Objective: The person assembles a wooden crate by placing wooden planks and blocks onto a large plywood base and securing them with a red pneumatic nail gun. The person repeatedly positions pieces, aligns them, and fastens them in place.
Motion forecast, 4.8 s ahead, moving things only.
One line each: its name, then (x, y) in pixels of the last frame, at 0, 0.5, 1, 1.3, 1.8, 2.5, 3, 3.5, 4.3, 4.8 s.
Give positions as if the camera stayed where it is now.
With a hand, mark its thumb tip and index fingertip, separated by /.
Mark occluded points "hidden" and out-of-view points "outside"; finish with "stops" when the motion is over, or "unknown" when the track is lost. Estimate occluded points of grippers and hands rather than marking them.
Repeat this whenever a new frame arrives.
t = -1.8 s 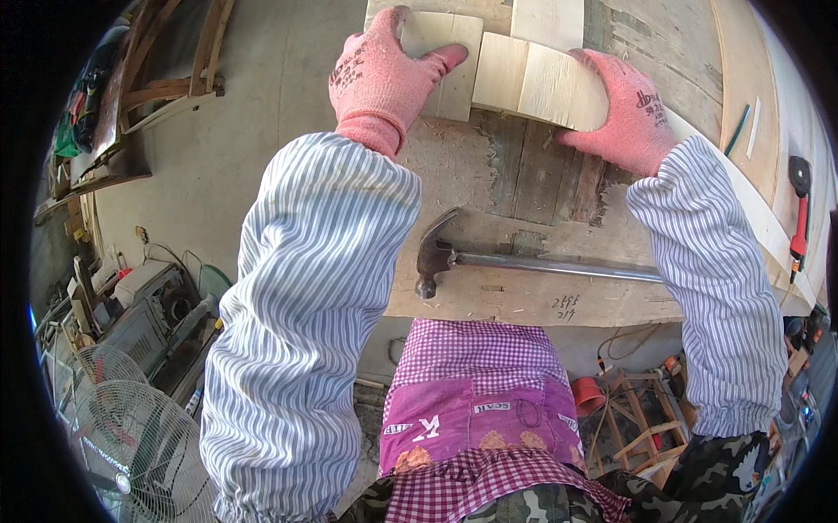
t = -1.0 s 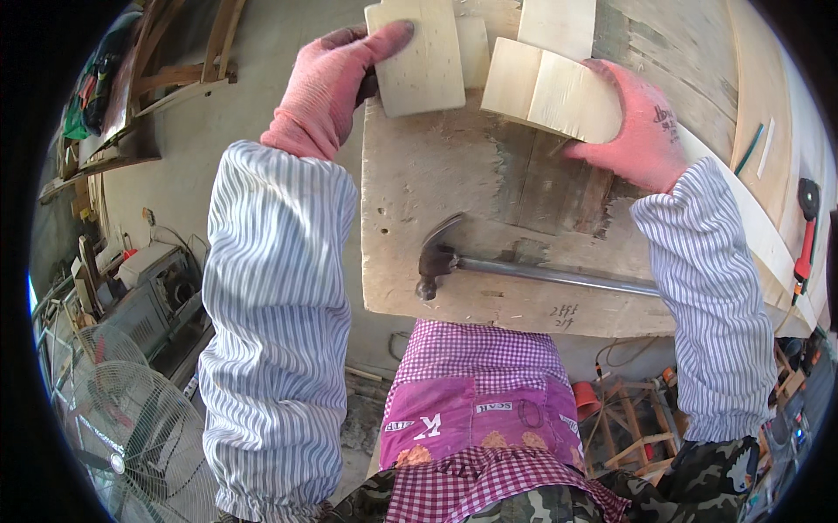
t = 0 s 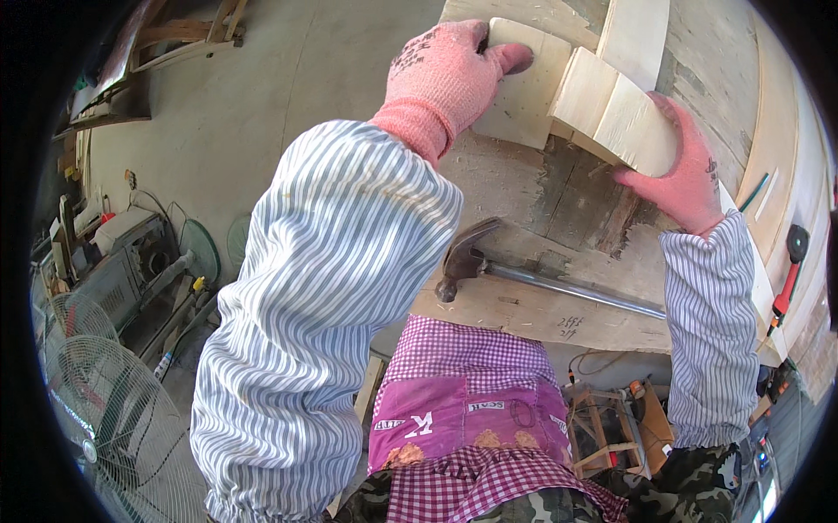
small stepped wooden block: (520, 84) (519, 82) (517, 80) (513, 69) (515, 71) (511, 69) (513, 68) (517, 70) (516, 70) (508, 65)
long pale wooden plank: (727, 207) (724, 205) (718, 200) (717, 199) (715, 197) (713, 194) (713, 193) (713, 192) (710, 190) (707, 184)
left hand: (525, 53)/(485, 46) (524, 53)/(478, 22) (518, 59)/(473, 19) (515, 140)/(536, 33) (520, 129)/(531, 33) (522, 126)/(528, 32) (523, 124)/(532, 31) (529, 125)/(537, 34) (531, 121)/(539, 34) (526, 115)/(527, 27)
right hand: (625, 168)/(653, 95) (622, 169)/(651, 100) (620, 170)/(650, 101) (614, 176)/(641, 99) (610, 172)/(641, 99) (607, 172)/(642, 95) (608, 168)/(639, 97) (610, 168)/(641, 98) (606, 159)/(639, 94) (602, 151)/(634, 88)

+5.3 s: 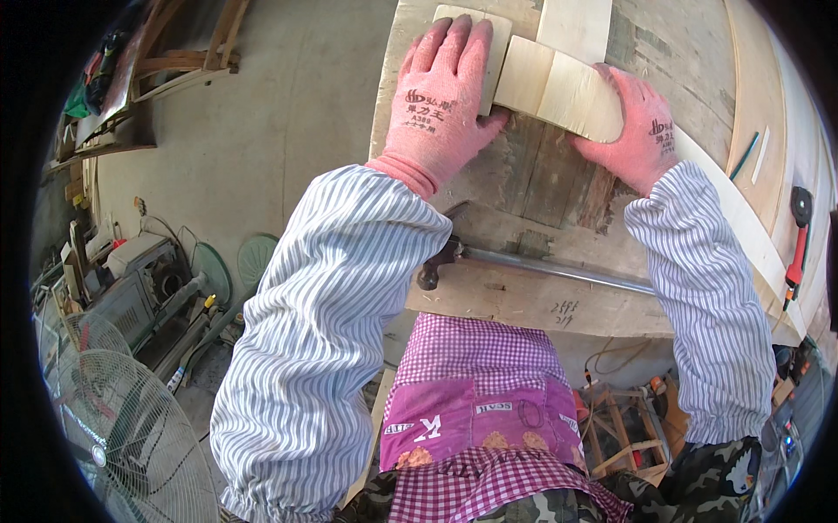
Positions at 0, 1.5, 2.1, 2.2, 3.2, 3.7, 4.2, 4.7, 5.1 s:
red pneumatic nail gun: (799, 235) (799, 235) (792, 222) (790, 220) (807, 259) (718, 183) (723, 304) (700, 324) (682, 309)
long pale wooden plank: (691, 152) (751, 230) (754, 248) stops
left hand: (499, 106)/(487, 21) (554, 117)/(552, 54) (523, 119)/(479, 45) (523, 119)/(477, 44) (562, 105)/(510, 46) unknown
right hand: (580, 134)/(601, 66) (574, 165)/(589, 93) (782, 228)/(793, 227) (781, 229)/(791, 227) (790, 301)/(784, 286) (678, 244)/(677, 209) (673, 325)/(698, 278) (676, 358)/(684, 340) (676, 351)/(672, 335)

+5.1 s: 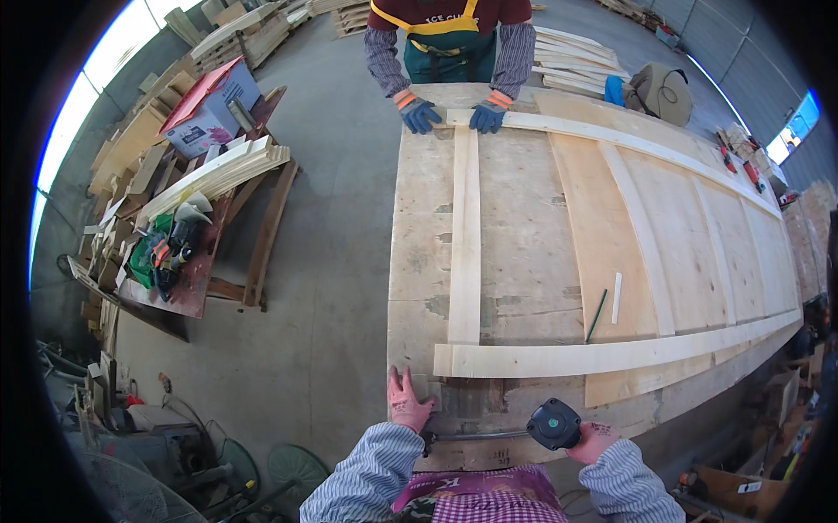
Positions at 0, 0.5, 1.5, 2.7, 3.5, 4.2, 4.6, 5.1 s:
red pneumatic nail gun: (555, 426) (572, 411) (480, 98) (476, 106) (473, 97) (480, 108) (572, 279) (591, 506)
left hand: (435, 401)/(406, 367) (414, 311)/(393, 291) (413, 281)/(385, 272) unknown
right hand: (570, 448)/(573, 442) (581, 441)/(584, 429) (487, 109)/(493, 111) (484, 119)/(489, 120) (480, 106)/(485, 105) (492, 126)/(496, 129) (585, 330)/(584, 327) outside/(582, 519)

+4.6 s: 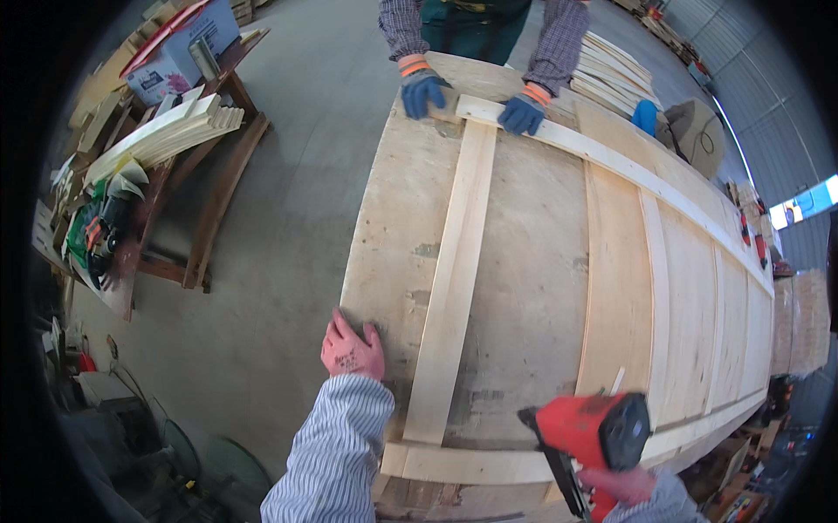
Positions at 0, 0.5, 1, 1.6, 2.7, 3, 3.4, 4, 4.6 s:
small stepped wooden block: hidden (349, 448) (351, 453) (507, 496) hidden hidden hidden hidden hidden
red pneumatic nail gun: (589, 438) outside outside outside outside outside (711, 495) (735, 460) (739, 454)
left hand: (367, 328)/(332, 310) (360, 449)/(327, 399) (368, 472)/(329, 435) (504, 510)/(501, 490) (668, 473)/(675, 452) (695, 450)/(702, 431) (728, 423)/(735, 409) (725, 452)/(729, 443) (720, 466)/(718, 462)
right hand: (577, 475)/(575, 461) outside outside outside outside outside (698, 501)/(696, 501) (722, 471)/(727, 468) (731, 459)/(736, 457)

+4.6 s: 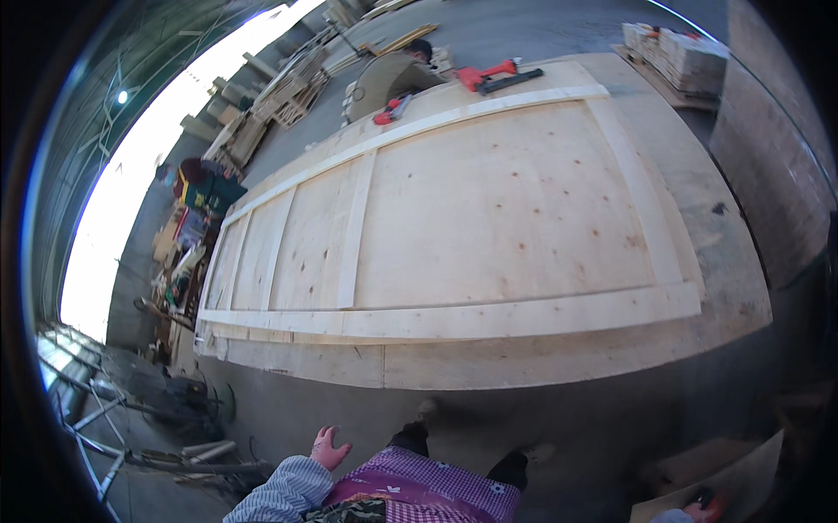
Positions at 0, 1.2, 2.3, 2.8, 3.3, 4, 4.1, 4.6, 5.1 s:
red pneumatic nail gun: (703, 501) (665, 519) stops
long pale wooden plank: (367, 323) (289, 319) (295, 308) (300, 307) (302, 306) (330, 299) (332, 299) (337, 294) (348, 304)
short pale wooden slat: (356, 229) (381, 205) (415, 189) (431, 185) (438, 184) (444, 207) (444, 207) (441, 216) (441, 204)
left hand: (350, 447)/(338, 427) (327, 347)/(332, 321) (340, 335)/(342, 309) (342, 335)/(344, 310) (346, 336)/(347, 311) (347, 336)/(348, 308) (345, 337)/(346, 307) (387, 340)/(393, 298) (430, 335)/(431, 297)
right hand: (700, 504)/(718, 500) (389, 285)/(407, 262) (419, 271)/(444, 249) (428, 265)/(456, 240) (434, 265)/(463, 242) (445, 256)/(473, 242) (469, 246)/(491, 235) (441, 350)/(467, 337) (452, 337)/(466, 333)

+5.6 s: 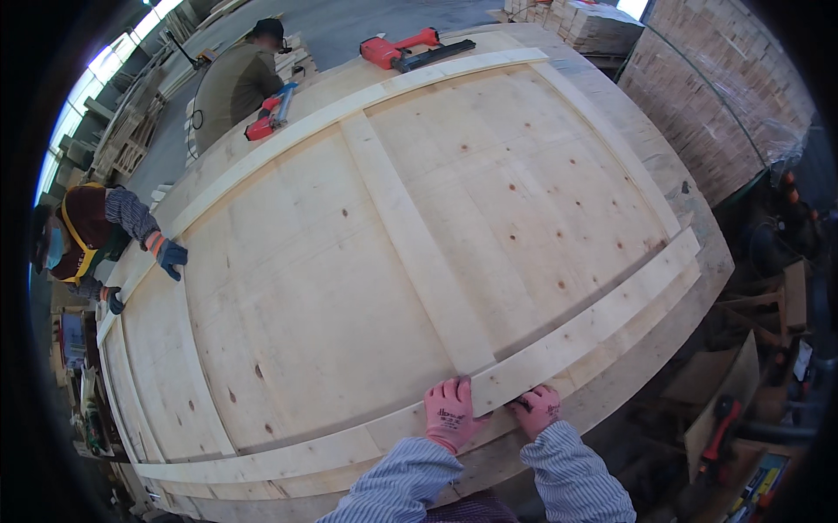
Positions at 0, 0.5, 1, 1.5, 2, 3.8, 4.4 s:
long pale wooden plank: (367, 439) (342, 447) (256, 461) (258, 461) (257, 461) (174, 476) (189, 470)
short pale wooden slat: (416, 246) (408, 224) stops
short pale wooden slat: (196, 366) (196, 366) (196, 366) (188, 359) (185, 364) (137, 396) (137, 396)
left hand: (486, 414)/(466, 378) (497, 413)/(475, 371) (303, 487)/(272, 464) (265, 478)/(240, 447) (264, 477)/(243, 450) (174, 477)/(172, 477) (188, 483)/(187, 476)
right hand: (512, 407)/(516, 399) (534, 396)/(539, 393) (356, 429)/(355, 420) (245, 434)/(255, 418) (250, 444)/(269, 436) (164, 438)/(170, 426) (168, 445)/(172, 436)

